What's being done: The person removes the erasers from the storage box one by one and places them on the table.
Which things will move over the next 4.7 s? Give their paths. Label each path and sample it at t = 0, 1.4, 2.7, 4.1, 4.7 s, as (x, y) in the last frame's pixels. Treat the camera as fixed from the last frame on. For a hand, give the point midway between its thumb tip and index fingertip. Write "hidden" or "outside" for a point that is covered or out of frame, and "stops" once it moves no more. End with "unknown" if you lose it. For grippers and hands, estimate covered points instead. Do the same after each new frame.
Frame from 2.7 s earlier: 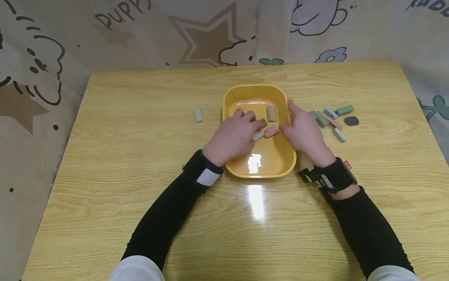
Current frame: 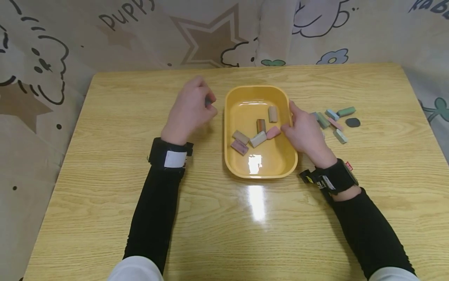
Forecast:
blue eraser: (208, 102) hidden (209, 112) stops
white eraser: (258, 139) (258, 139) hidden (194, 103) (189, 112)
left hand: (207, 108) (222, 104) (264, 138) (193, 106) (187, 115)

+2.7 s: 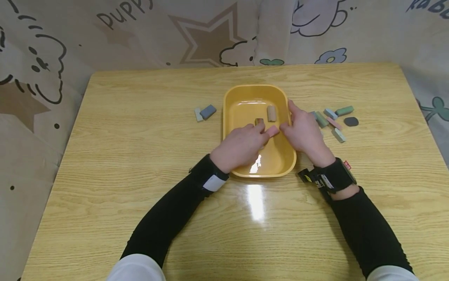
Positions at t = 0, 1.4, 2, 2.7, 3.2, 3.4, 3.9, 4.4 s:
white eraser: hidden (193, 102) (188, 111) (186, 112) stops
left hand: (262, 137) (191, 105) (186, 114) (205, 102) (246, 128) (253, 137) (257, 143) (256, 142)

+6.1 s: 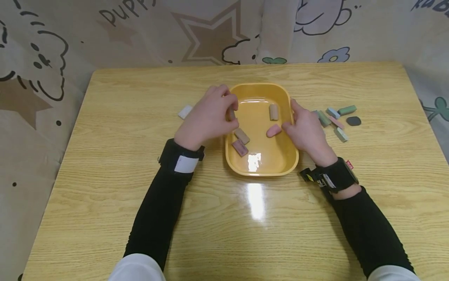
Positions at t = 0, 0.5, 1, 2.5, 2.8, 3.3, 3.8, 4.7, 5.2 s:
brown eraser: (231, 114) hidden hidden (184, 129) stops
left hand: (229, 118) (195, 117) (186, 129) (245, 126) (260, 146) (263, 157) (257, 144) (258, 141) (247, 139)

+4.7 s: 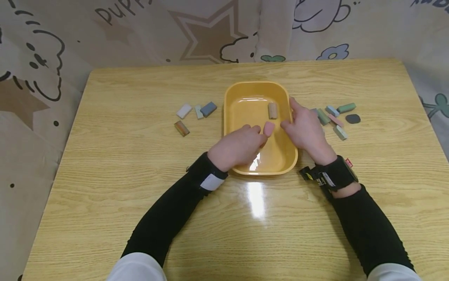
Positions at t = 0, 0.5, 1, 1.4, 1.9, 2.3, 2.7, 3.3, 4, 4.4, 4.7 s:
tan eraser: hidden hidden (240, 120) (226, 111) (185, 104) (180, 109) (173, 114) (164, 122) stops
left hand: (257, 140) (246, 138) (235, 125) (224, 116) (186, 107) (170, 111) (167, 118) (175, 108) (247, 148) (247, 161) (242, 160)

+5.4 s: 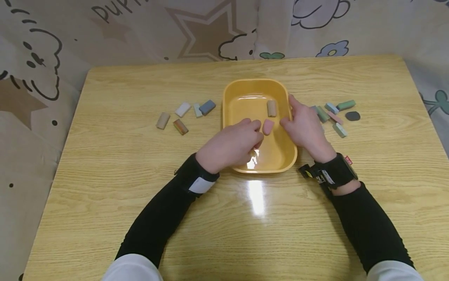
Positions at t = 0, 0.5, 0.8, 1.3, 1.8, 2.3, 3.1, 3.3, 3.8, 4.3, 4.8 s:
mauve eraser: hidden hidden (217, 120) (216, 121) (212, 125) hidden hidden hidden (207, 128) stops
left hand: (246, 150) (226, 131) (214, 123) (210, 128) (209, 128) (210, 118) (262, 102) (269, 100) (266, 110) (263, 119) (264, 122)

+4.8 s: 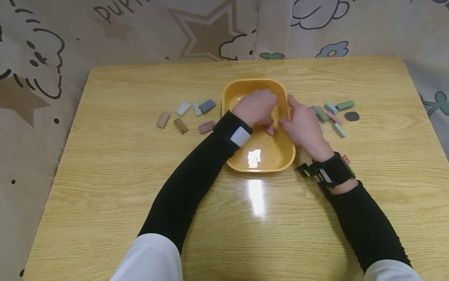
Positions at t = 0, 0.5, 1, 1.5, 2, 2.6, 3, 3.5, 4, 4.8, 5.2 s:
beige eraser: hidden hidden (221, 111) (188, 135) (186, 141) (176, 150) stops
left hand: (264, 121) (255, 110) (217, 115) (187, 136) (183, 142) (173, 152) (176, 145) (207, 123) (237, 120) (269, 126) unknown

